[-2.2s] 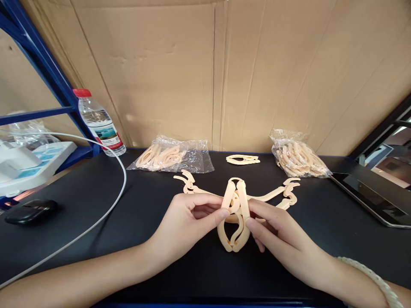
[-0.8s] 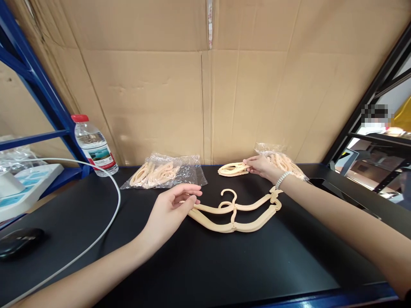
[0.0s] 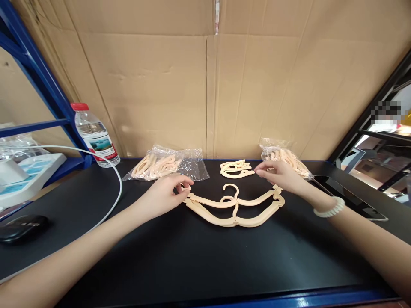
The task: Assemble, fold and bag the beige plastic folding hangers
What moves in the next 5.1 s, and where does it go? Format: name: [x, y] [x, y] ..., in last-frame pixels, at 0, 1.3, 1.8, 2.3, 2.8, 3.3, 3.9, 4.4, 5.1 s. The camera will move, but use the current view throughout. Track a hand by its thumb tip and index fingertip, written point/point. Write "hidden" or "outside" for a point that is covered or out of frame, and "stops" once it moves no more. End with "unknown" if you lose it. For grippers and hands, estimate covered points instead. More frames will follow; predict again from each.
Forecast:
beige plastic folding hanger: [234, 220] [234, 220] [234, 220] [235, 220] [241, 197] [240, 196] [227, 210] [224, 203] [225, 203]
beige plastic folding hanger: [236, 202] [236, 196] [239, 198] [233, 192] stops
left hand: [191, 189]/[194, 187] [192, 187]/[194, 190] [192, 193]/[195, 193] [206, 219]/[211, 220] [202, 204]/[212, 195] [199, 198]/[205, 187] [209, 199]/[203, 195] stops
right hand: [255, 172]/[256, 174] [278, 191]/[272, 193] [280, 199]/[274, 195] [279, 205]/[277, 206] [281, 193]/[276, 194] [285, 184]/[274, 180] [259, 185]/[255, 166] [261, 182]/[260, 163] [259, 184]/[255, 177]

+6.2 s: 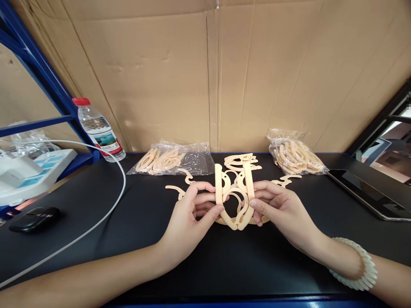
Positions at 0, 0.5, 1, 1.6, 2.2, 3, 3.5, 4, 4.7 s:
beige plastic folding hanger: [235, 201] [236, 202] [238, 204] [239, 205] [238, 205] [236, 205] [233, 209] [236, 213] [240, 213]
left hand: [224, 205]/[214, 194] [224, 205]/[214, 194] [227, 206]/[217, 195] [227, 208]/[220, 196] [228, 213]/[231, 194] [226, 208]/[227, 192] [228, 211]/[231, 204] [231, 215]/[234, 208] [236, 219]/[239, 213]
right hand: [248, 200]/[244, 193] [247, 205]/[244, 201] [246, 204]/[249, 207] [246, 204]/[253, 208] [245, 212]/[243, 208] [242, 212]/[242, 211] [238, 221]/[238, 218] [241, 217]/[234, 213] [244, 212]/[239, 220]

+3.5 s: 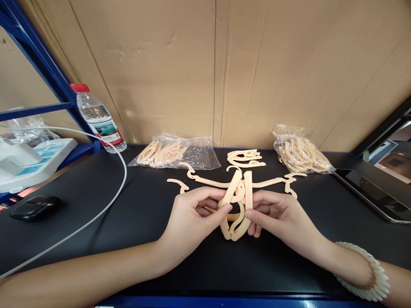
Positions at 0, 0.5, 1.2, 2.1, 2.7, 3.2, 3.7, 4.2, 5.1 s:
beige plastic folding hanger: [237, 205] [240, 210] [246, 209] [246, 162] [253, 139] [245, 155] stops
beige plastic folding hanger: [239, 184] [239, 184] [239, 184] [239, 184] [239, 184] [239, 184] [239, 184] [238, 182] [242, 171]
left hand: [232, 207]/[235, 200] [235, 211]/[238, 204] [241, 215]/[244, 209] [244, 158]/[253, 158] [250, 149]/[253, 135] [239, 162]/[244, 149] [197, 184]/[203, 179] [194, 178]/[200, 175] [193, 168]/[197, 172]
right hand: [242, 217]/[242, 214] [246, 214]/[239, 209] [250, 208]/[244, 216] [259, 148]/[251, 149] [259, 131]/[258, 132] [255, 151]/[255, 149] [282, 172]/[275, 173] [276, 179]/[268, 180] [291, 170]/[282, 172]

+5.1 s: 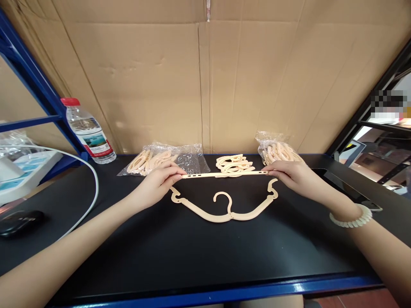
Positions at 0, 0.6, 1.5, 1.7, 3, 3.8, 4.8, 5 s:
beige plastic folding hanger: [227, 175] [229, 172] [230, 185] [230, 181] [231, 183] [233, 174] [225, 209] [226, 209]
left hand: [182, 175]/[187, 178] [184, 171]/[187, 170] [190, 181]/[184, 175] [188, 179]/[183, 175] [186, 177]/[172, 171] [192, 183]/[192, 176] [211, 198]/[209, 187] [212, 201]/[210, 188]
right hand: [270, 171]/[263, 174] [272, 167]/[263, 167] [265, 166]/[269, 154] [266, 166]/[266, 159] [263, 168]/[262, 170] [269, 162]/[269, 164] [233, 205]/[232, 212] [232, 209]/[230, 212]

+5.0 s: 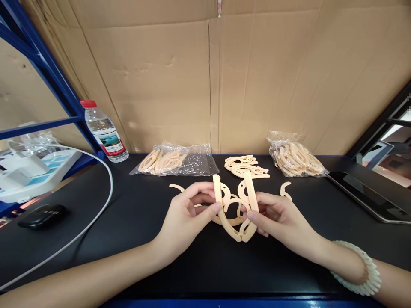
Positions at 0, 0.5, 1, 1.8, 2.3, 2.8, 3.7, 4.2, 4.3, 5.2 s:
beige plastic folding hanger: [236, 213] [239, 212] [241, 211] [237, 214] [234, 214] [239, 224] [251, 181] [249, 187] stops
left hand: [222, 204]/[220, 191] [225, 210]/[230, 185] [226, 212]/[234, 184] [228, 211]/[238, 192] [228, 209]/[239, 191] [229, 221]/[247, 208] [211, 198]/[213, 183] [210, 202]/[216, 190] [210, 204]/[217, 192] [210, 225]/[218, 217]
right hand: [243, 213]/[241, 216] [242, 217]/[244, 218] [244, 211]/[247, 217] [243, 224]/[232, 218] [246, 218]/[236, 223] [253, 204]/[245, 193] [263, 175]/[266, 176] [262, 186]/[262, 185] [260, 193]/[258, 184] [281, 213]/[276, 212]

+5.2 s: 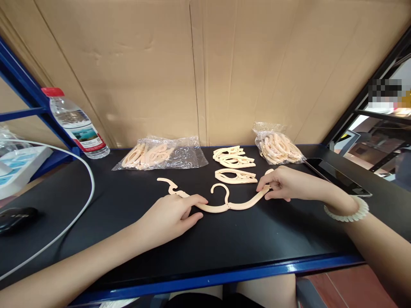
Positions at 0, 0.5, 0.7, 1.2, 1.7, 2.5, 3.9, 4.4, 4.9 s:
beige plastic folding hanger: [227, 206] [228, 208] [229, 207] [229, 206] [229, 202] [223, 187] [224, 169] [221, 166] [224, 207]
left hand: [198, 214]/[207, 206] [200, 210]/[207, 208] [199, 211]/[207, 205] [197, 208]/[203, 202] [199, 206]/[204, 206] [197, 191]/[200, 184] [189, 180]/[185, 168] [190, 179]/[186, 172] [195, 183]/[194, 180]
right hand: [264, 198]/[260, 197] [268, 199]/[263, 200] [271, 190]/[265, 185] [260, 181]/[279, 187] [265, 186]/[277, 188] [257, 194]/[250, 188] [257, 175]/[256, 168] [260, 173]/[264, 177] [247, 180]/[249, 188]

